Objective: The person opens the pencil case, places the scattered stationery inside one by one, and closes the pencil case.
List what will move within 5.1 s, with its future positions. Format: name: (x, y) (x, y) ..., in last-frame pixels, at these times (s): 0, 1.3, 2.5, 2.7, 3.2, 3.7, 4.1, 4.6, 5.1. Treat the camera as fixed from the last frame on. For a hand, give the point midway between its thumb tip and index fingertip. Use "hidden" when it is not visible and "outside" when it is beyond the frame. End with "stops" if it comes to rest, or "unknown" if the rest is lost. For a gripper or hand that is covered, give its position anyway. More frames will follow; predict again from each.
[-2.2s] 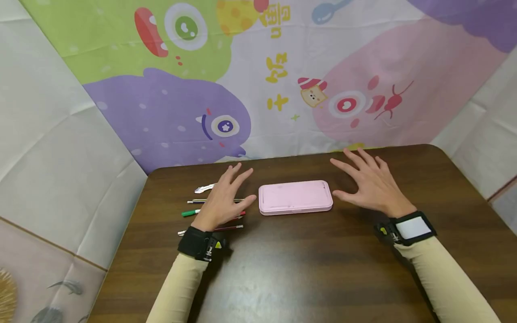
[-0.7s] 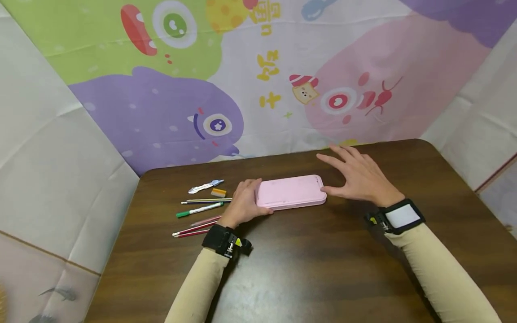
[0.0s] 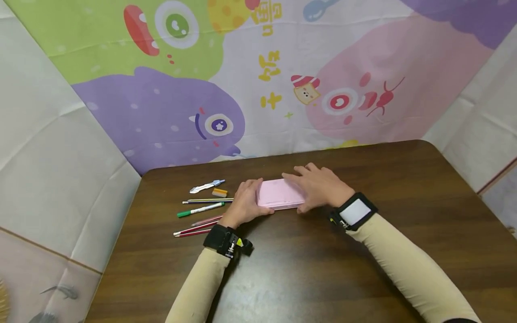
pink pencil case: (291, 193) (292, 192) (292, 191) (292, 192) (288, 193) (288, 188) (289, 184) stops
right hand: (287, 191) (279, 194) (279, 193) (281, 192) (289, 183) (288, 165) (289, 155) (288, 156) (289, 166)

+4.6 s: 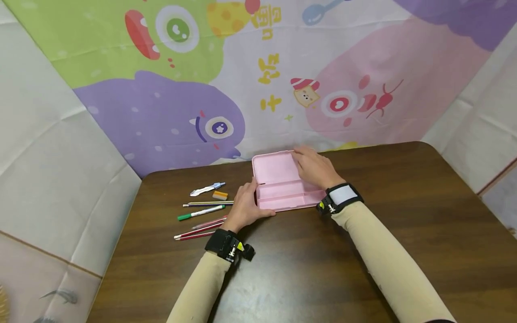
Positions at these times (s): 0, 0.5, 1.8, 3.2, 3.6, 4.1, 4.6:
right hand: (288, 158) (289, 168) (318, 164) (312, 185) stops

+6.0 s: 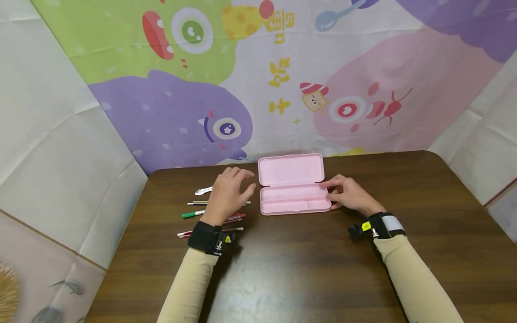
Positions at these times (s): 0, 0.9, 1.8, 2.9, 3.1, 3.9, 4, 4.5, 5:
white and blue drawing compass: (206, 190) (206, 190) (214, 189) (214, 190) (214, 190) (218, 178) (220, 178) (233, 180) (254, 181)
left hand: (251, 180) (205, 181) (213, 189) (210, 190) (211, 190) (215, 179) (216, 178) (229, 181) (249, 180)

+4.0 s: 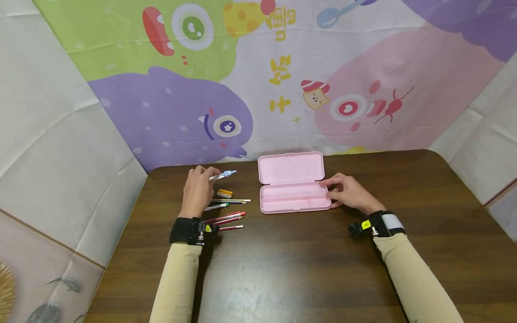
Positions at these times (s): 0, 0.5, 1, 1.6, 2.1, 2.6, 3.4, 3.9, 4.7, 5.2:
white and blue drawing compass: (220, 176) (233, 178) (254, 179) (275, 179) (284, 190) (286, 197) (287, 203) stops
left hand: (216, 177) (229, 179) (249, 178) (268, 178) (277, 189) (280, 195) (281, 199) stops

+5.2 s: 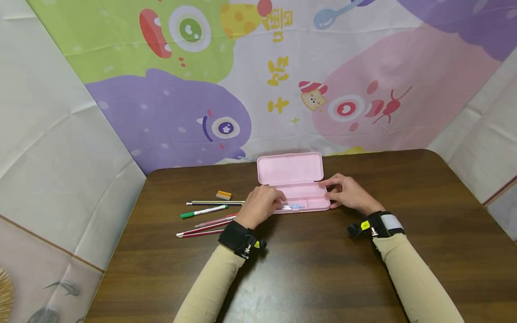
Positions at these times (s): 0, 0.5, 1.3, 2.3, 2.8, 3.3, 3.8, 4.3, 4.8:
green and white pen: (204, 211) (204, 211) (204, 211) (204, 211) (205, 211) (206, 211) (206, 211) (208, 197) (215, 183)
left hand: (280, 200) (280, 195) (251, 192) (194, 206) (199, 210) (199, 211) (199, 212) (202, 198) (207, 185)

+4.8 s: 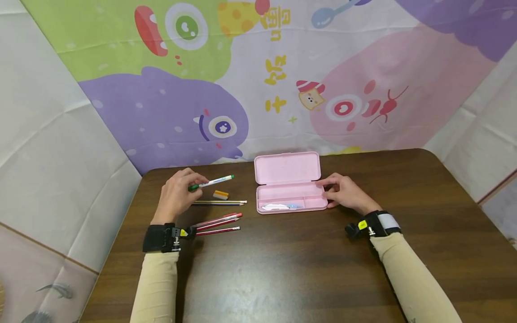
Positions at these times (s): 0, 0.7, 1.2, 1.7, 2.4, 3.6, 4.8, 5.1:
green and white pen: (212, 183) (229, 182) (243, 180) (258, 175) (276, 176) (283, 190) stops
left hand: (203, 185) (220, 184) (234, 182) (249, 177) (265, 177) (273, 189) stops

